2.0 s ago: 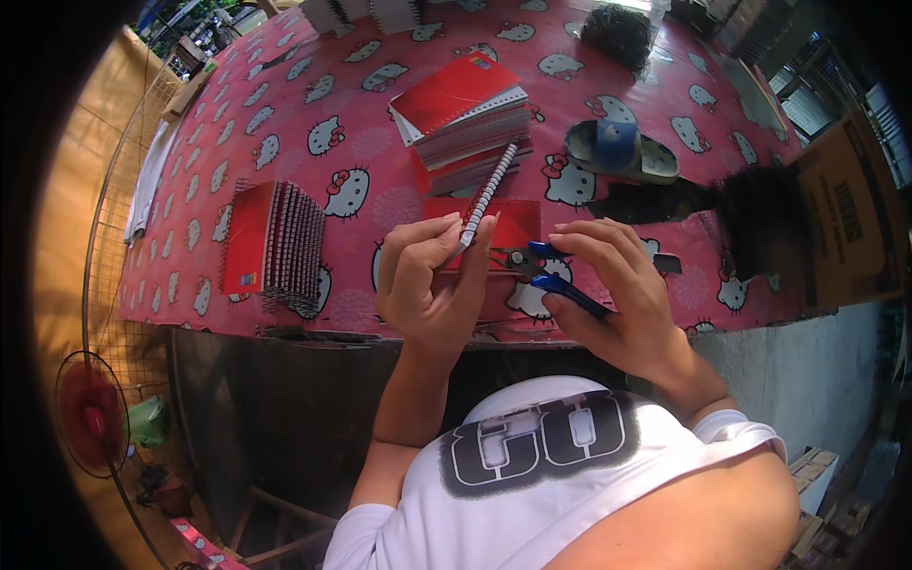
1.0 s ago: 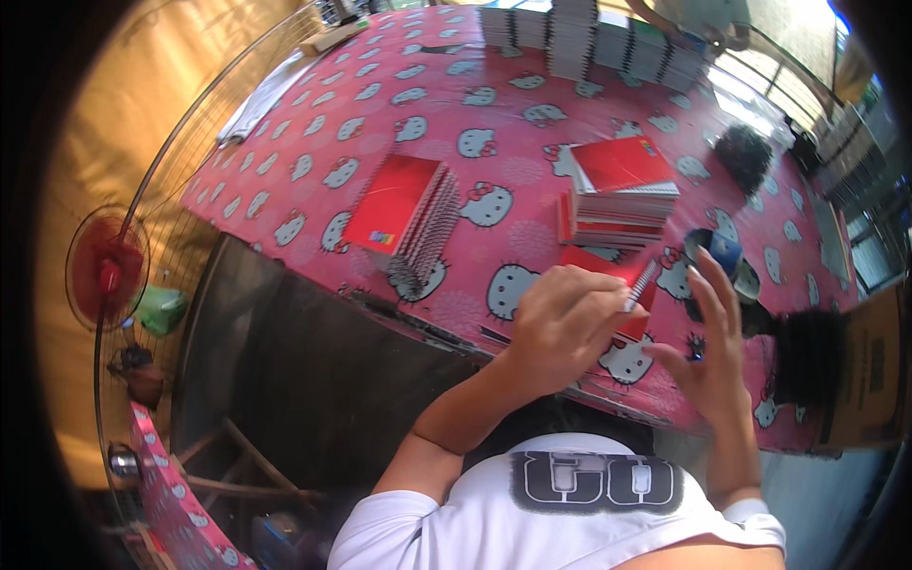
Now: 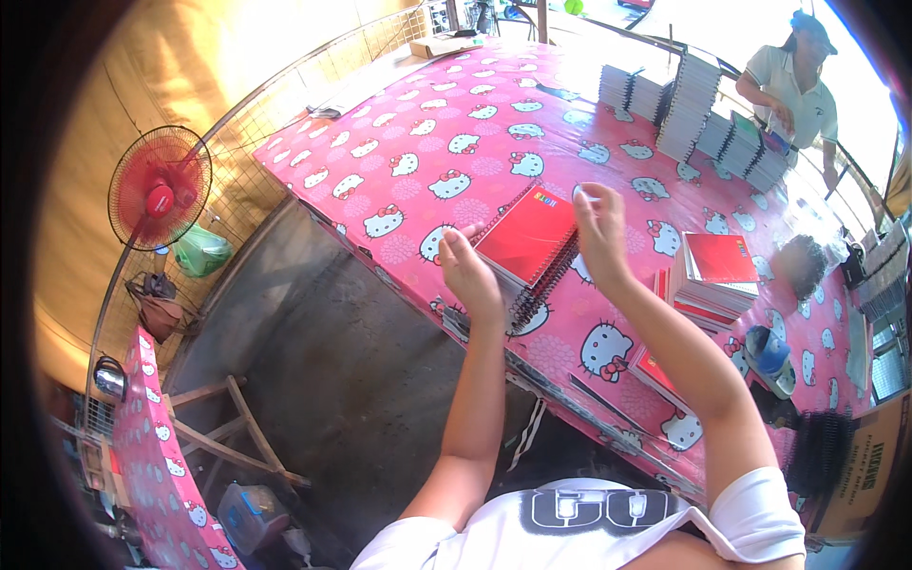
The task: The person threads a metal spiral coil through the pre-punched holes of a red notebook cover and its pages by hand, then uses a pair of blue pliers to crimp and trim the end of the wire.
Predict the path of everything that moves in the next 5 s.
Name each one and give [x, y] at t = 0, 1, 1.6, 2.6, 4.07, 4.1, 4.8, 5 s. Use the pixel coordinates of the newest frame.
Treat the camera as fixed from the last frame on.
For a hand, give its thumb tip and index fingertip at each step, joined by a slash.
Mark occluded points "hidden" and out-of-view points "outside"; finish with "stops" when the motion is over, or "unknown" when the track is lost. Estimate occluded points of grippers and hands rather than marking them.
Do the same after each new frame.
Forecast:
blue slipper: [770, 358] [770, 358] [770, 358] [770, 358] [774, 349] [781, 347] [730, 343] [729, 337]
red notebook: [658, 375] [717, 366] [682, 363] [682, 369] stops
black spiral coil: hidden hidden hidden [745, 390] [746, 403] [745, 404] [728, 385] [711, 372]
left hand: [441, 230]/[464, 231] [671, 343]/[641, 300] [710, 368]/[710, 361] [714, 382]/[712, 362] [714, 389]/[720, 373] [714, 389]/[719, 373] [695, 362]/[698, 337] [680, 347]/[681, 327]
right hand: [578, 201]/[580, 194] [725, 389]/[745, 384] [761, 407]/[783, 396] [730, 391]/[739, 376] [768, 385]/[783, 365] [771, 380]/[784, 362] [739, 369]/[745, 345] [736, 364]/[741, 338]

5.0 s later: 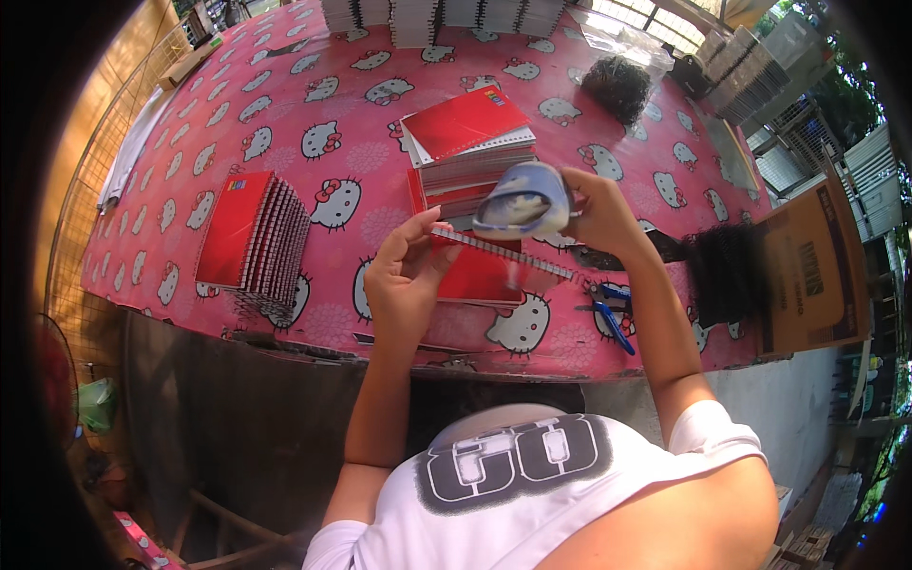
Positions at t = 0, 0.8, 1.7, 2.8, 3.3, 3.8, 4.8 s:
blue-handled pliers: [608, 309] [608, 309] [568, 316] [608, 305] [586, 325] stops
blue slipper: [526, 202] [596, 202] stops
red notebook: [494, 262] [491, 252] [457, 248] [227, 225] stops
red notebook: [473, 289] [473, 289] [473, 289] [473, 289] [473, 289] [477, 271] [481, 266]
black spiral coil: [513, 255] [501, 219] [486, 250] hidden hidden hidden hidden
left hand: [454, 246]/[444, 223] [448, 238]/[436, 221] [479, 285]/[464, 269] [184, 252]/[182, 261] [179, 257]/[168, 256] [482, 237]/[482, 227] [486, 227]/[487, 216]
right hand: [554, 228]/[546, 195] [599, 265]/[611, 244] [563, 337]/[573, 295] [606, 316]/[621, 289] [685, 270]/[696, 265] [687, 270]/[694, 262] [580, 270]/[580, 248]

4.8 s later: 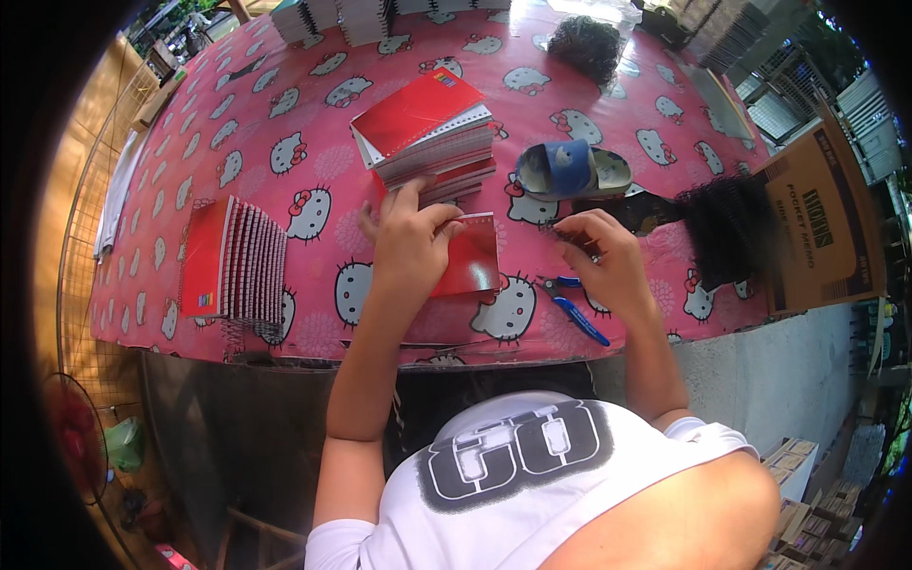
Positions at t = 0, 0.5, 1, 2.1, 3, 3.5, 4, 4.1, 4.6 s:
blue slipper: [573, 170] [573, 170] [573, 170] [573, 170] [581, 180] [572, 175] [493, 184] [547, 144] [593, 178]
red notebook: [456, 255] [464, 257] [451, 255] [445, 262] [461, 257] [469, 249] [474, 248] [467, 241] [446, 255]
black spiral coil: [573, 238] [539, 240] [530, 246] [516, 254] [534, 253] [500, 235] [483, 232] [476, 227] [481, 253]
left hand: [457, 215]/[456, 203] [479, 255]/[475, 240] [486, 256]/[476, 243] [474, 263]/[474, 243] [492, 256]/[476, 230] [445, 238]/[427, 215] [420, 245]/[412, 218] [423, 247]/[411, 219] [482, 297]/[470, 287]
right hand: [563, 245]/[560, 223] [537, 246]/[524, 226] [525, 252]/[513, 228] [504, 258]/[511, 247] [576, 225]/[563, 180] [536, 201]/[529, 167] [535, 196]/[521, 156] [578, 177]/[580, 144] [572, 312]/[580, 267]

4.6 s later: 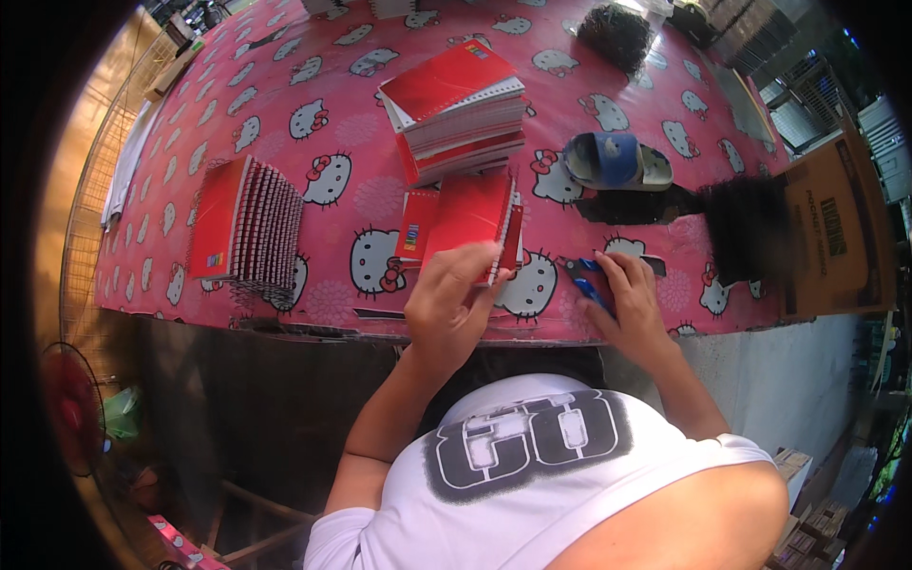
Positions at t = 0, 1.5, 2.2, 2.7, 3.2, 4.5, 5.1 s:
blue-handled pliers: [586, 279] hidden [607, 272] stops
red notebook: [469, 225] [204, 217] [217, 221] stops
red notebook: [419, 231] [419, 231] [419, 231] [487, 209] [464, 228] [480, 227] [469, 225]
left hand: [504, 271]/[493, 259] [162, 300]/[177, 253] [172, 413]/[143, 373] [389, 224]/[336, 188] [438, 229]/[404, 172] [512, 224]/[506, 212] [519, 220]/[511, 206]
right hand: [590, 295]/[601, 250] [233, 165]/[236, 127] [537, 118]/[555, 93] [537, 215]/[560, 192] [492, 232]/[508, 206] [701, 216]/[714, 219] [674, 195]/[678, 182]

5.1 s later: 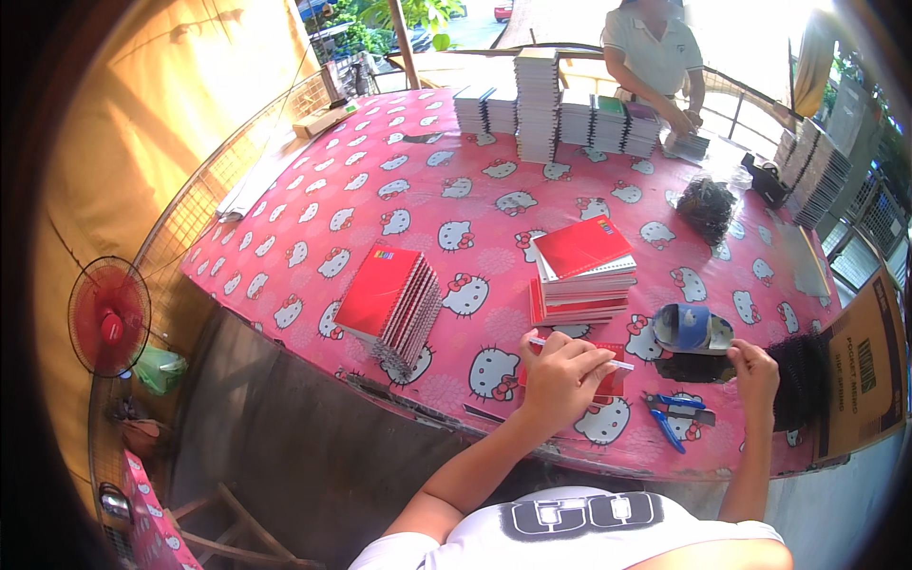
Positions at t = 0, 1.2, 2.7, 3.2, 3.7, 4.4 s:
blue slipper: [693, 329] [693, 329] [693, 329] [699, 328] [718, 329] [687, 324]
black spiral coil: [717, 349] [635, 371] [645, 375] [666, 383] [657, 383] [618, 352]
left hand: [612, 366]/[609, 355] [617, 370]/[608, 355] [606, 374]/[606, 362] [621, 379]/[626, 355] [618, 377]/[607, 358] [585, 351]/[578, 329]
right hand: [733, 357]/[737, 345] [633, 378]/[634, 362] [629, 380]/[627, 382] [713, 358]/[725, 327] [693, 364]/[688, 333] [653, 348]/[652, 316]

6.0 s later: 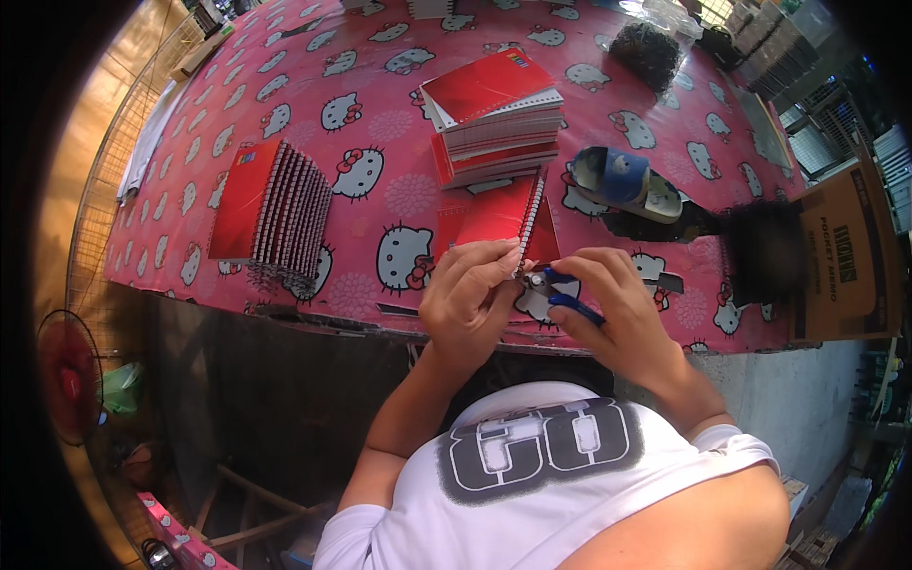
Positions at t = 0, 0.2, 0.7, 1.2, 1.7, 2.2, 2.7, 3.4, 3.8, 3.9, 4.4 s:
blue-handled pliers: [559, 294] [547, 319] [607, 267] [654, 278] stops
blue slipper: [626, 184] [626, 184] [626, 184] [626, 184] [626, 184] [626, 184] [626, 184] [626, 184] [626, 184] [618, 179] [646, 191]
red notebook: [499, 224] [504, 229] [236, 201] stops
red notebook: [453, 231] [453, 231] [453, 231] [540, 221] [491, 229] [503, 226] [502, 227] [499, 229] [499, 230] [500, 232] [513, 238]
black spiral coil: hidden hidden hidden hidden hidden hidden [610, 242] [576, 232] [575, 232] [591, 235] [583, 250]
left hand: [514, 266]/[513, 257] [502, 264]/[502, 260] [199, 225]/[201, 241] [204, 242]/[172, 242] [508, 237]/[495, 193] [530, 232]/[524, 215] [537, 234]/[523, 217] [529, 239]/[527, 215] [526, 242]/[525, 218] [534, 240]/[529, 217] [549, 246]/[527, 216]
right hand: [556, 312]/[564, 263] [554, 304]/[535, 300] [604, 264]/[621, 234] [572, 222]/[593, 205] [516, 245]/[530, 225] [718, 232]/[727, 236] [596, 237]/[588, 215] [560, 235]/[567, 217] [589, 218]/[593, 192] [639, 205]/[644, 176] [611, 220]/[606, 187]

